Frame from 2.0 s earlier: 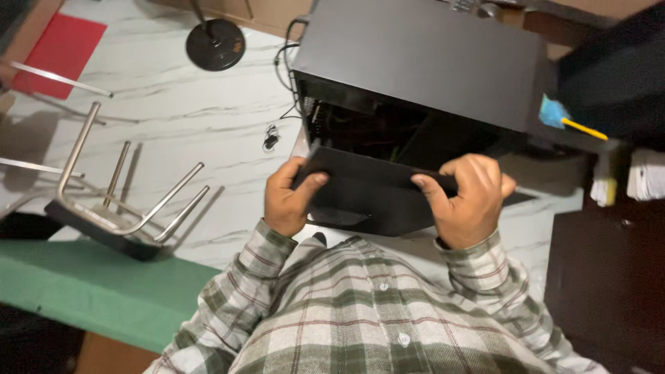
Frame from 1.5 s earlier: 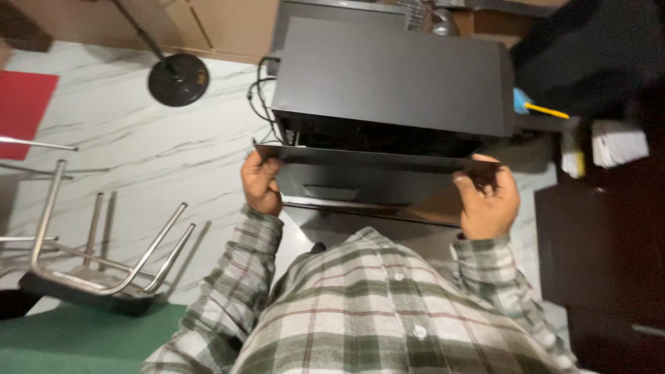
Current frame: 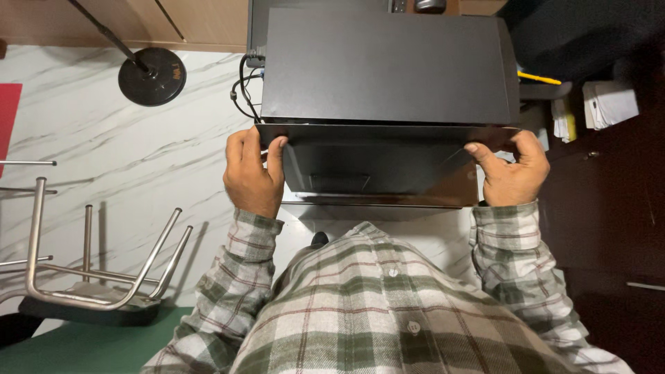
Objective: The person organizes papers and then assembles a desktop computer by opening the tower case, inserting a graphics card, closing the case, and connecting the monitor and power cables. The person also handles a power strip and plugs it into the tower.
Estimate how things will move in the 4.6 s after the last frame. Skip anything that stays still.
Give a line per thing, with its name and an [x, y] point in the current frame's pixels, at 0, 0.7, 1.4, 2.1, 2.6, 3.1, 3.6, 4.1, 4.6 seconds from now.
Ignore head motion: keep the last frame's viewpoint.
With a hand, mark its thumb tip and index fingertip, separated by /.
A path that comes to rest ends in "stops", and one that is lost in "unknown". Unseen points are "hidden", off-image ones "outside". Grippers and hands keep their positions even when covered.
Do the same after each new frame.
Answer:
left hand: [283, 136]/[265, 127] [285, 131]/[268, 120] [310, 150]/[261, 119] [313, 161]/[255, 130] [301, 162]/[264, 137] [296, 154]/[259, 129] [296, 155]/[261, 132] [299, 151]/[263, 128] [303, 155]/[267, 132]
right hand: [467, 142]/[487, 138] [464, 139]/[499, 141] [455, 141]/[512, 99] [451, 152]/[513, 107] [444, 166]/[491, 148] [454, 169]/[488, 146] [441, 166]/[479, 145] [448, 162]/[488, 138] [438, 164]/[488, 139]

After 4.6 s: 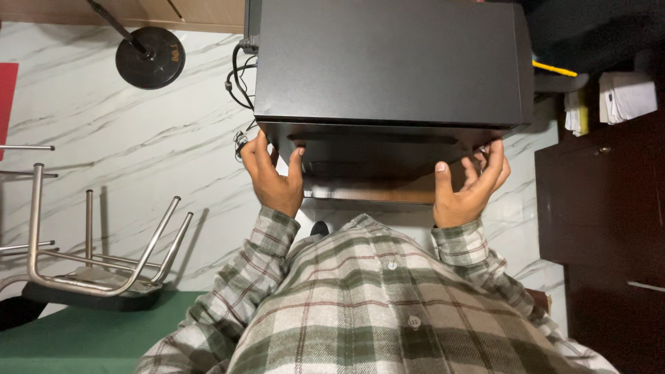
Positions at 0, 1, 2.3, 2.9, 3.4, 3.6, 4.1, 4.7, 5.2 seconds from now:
black computer side panel: [379, 152] [380, 151] [375, 148] [376, 147] [373, 143] [373, 143] [349, 161] [323, 165] [324, 161]
left hand: [301, 151]/[263, 127] [298, 151]/[261, 126] [301, 141]/[257, 122] [303, 136]/[259, 119] [291, 130]/[253, 102] [292, 129]/[256, 102] [290, 133]/[264, 107] [294, 139]/[271, 105] [309, 145]/[277, 110]
right hand: [441, 163]/[495, 139] [464, 148]/[524, 131] [474, 134]/[513, 131] [472, 138]/[514, 134] [467, 137]/[524, 125] [437, 130]/[490, 94] [259, 110]/[259, 63] [262, 109]/[266, 65] [269, 111]/[272, 65]

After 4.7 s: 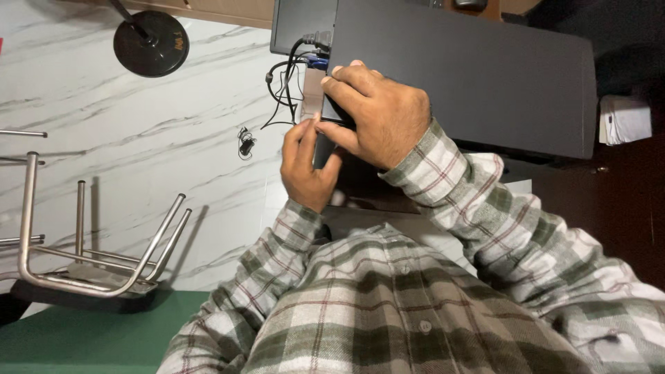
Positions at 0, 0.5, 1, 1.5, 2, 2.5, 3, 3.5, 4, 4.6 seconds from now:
black computer side panel: [364, 179] [363, 174] [371, 171] [372, 174] [369, 172] [361, 184] [357, 148] [419, 167] [414, 163] [416, 159]
left hand: [334, 150]/[317, 115] [346, 156]/[319, 120] [341, 167]/[325, 155] [337, 167]/[319, 153] [325, 168]/[319, 154] [334, 168]/[313, 135] [358, 152]/[328, 104] [351, 154]/[318, 109] [345, 156]/[311, 111] [346, 150]/[314, 104]
right hand: [318, 122]/[329, 79] [324, 125]/[335, 79] [332, 130]/[333, 82] [333, 130]/[333, 84] [330, 132]/[331, 87] [324, 134]/[326, 85] [375, 164]/[379, 97] [490, 174]/[569, 120] [485, 170]/[568, 122] [491, 165]/[568, 121]

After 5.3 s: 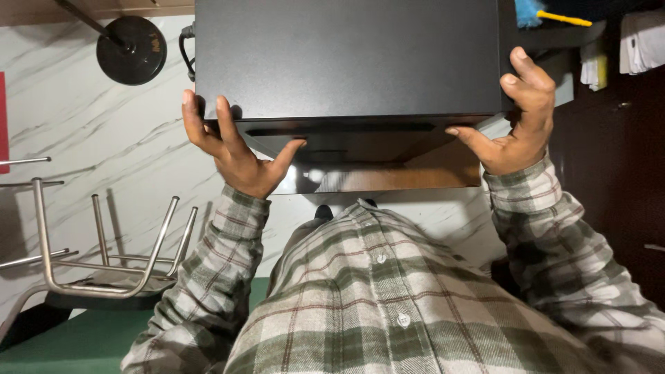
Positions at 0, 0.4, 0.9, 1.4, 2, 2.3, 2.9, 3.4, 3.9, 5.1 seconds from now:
black computer side panel: [351, 140] [356, 137] [355, 142] [357, 153] [368, 155] [368, 155] [368, 155] [368, 155] hidden hidden
black computer tower case: [351, 62] [351, 62] [359, 61] [358, 66] [313, 44] stops
left hand: [305, 141]/[221, 99] [305, 138]/[206, 112] [297, 148]/[229, 128] [295, 156]/[234, 136] [310, 164]/[212, 140] [354, 163]/[321, 91] [356, 159]/[326, 76] [255, 171]/[179, 82] [95, 167]/outside [166, 23]/outside
right hand: [452, 130]/[506, 79] [449, 132]/[525, 73] [444, 135]/[465, 106] [443, 146]/[461, 120] [443, 152]/[514, 105] [407, 159]/[434, 79] [392, 161]/[413, 76] [240, 185]/[242, 85] [95, 166]/[70, 82] [152, 10]/outside

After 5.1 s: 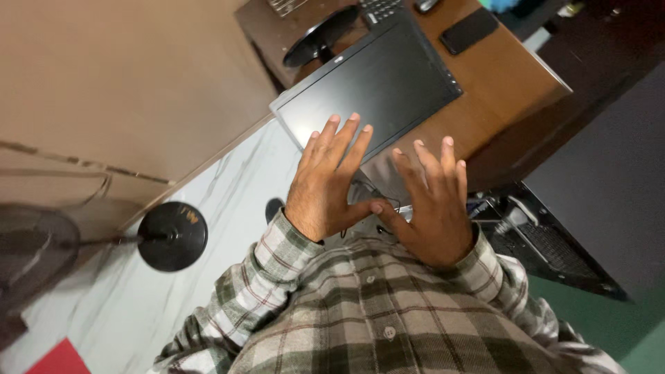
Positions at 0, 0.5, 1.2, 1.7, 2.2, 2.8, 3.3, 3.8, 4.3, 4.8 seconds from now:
black monitor with stand: [366, 88] [366, 88] [323, 105] [319, 90] [344, 65] [324, 60] [338, 59] [376, 92] [386, 89] [388, 105]
left hand: [380, 209]/[367, 125] [318, 156]/[311, 160] [264, 106]/[272, 111] [249, 52]/[252, 52] [262, 3]/[279, 9] outside/[265, 3] outside outside/[317, 34] outside/[334, 24] [288, 3]/[310, 40]
right hand: [371, 208]/[395, 154] [324, 143]/[355, 125] [402, 117]/[440, 118] [414, 109]/[414, 115] [463, 119]/[448, 118] [436, 110]/[423, 131] [440, 111]/[426, 138] [484, 140]/[465, 164] [507, 161]/[483, 160] [427, 178]/[434, 175]

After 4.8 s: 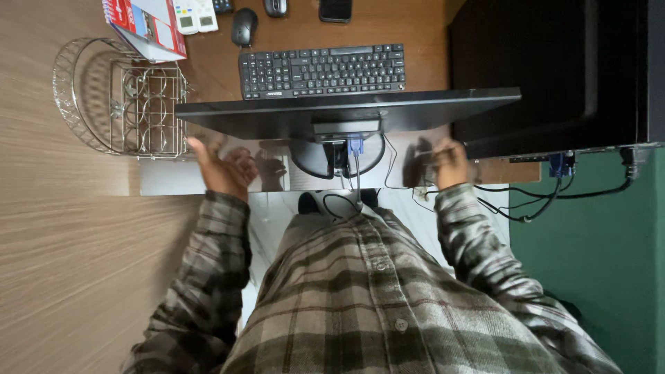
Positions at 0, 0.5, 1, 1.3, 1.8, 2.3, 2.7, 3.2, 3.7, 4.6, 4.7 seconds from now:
black VGA cable with blue plugs: [355, 203] [355, 203] [355, 203] [355, 203] [352, 209] [360, 208] [364, 216] stops
thin black cable: hidden hidden hidden hidden hidden [349, 185] [349, 185] [349, 185] [344, 188] [399, 206] [403, 204]
left hand: [190, 141]/[228, 139] [233, 151]/[231, 146] [219, 123]/[205, 111] [277, 187]/[279, 171] [343, 235]/[349, 220] [349, 205]/[350, 199] [332, 218]/[329, 204] [337, 247]/[329, 235] [337, 245]/[331, 233] [372, 165]/[381, 178] [352, 152]/[364, 161]
right hand: [440, 138]/[439, 129] [449, 119]/[446, 109] [469, 124]/[459, 111] [384, 195]/[375, 185] [361, 225]/[348, 211] [379, 215]/[377, 214] [408, 235]/[396, 216] [361, 205]/[355, 190] [338, 185]/[348, 179] [406, 232]/[406, 236] [422, 238]/[423, 243]

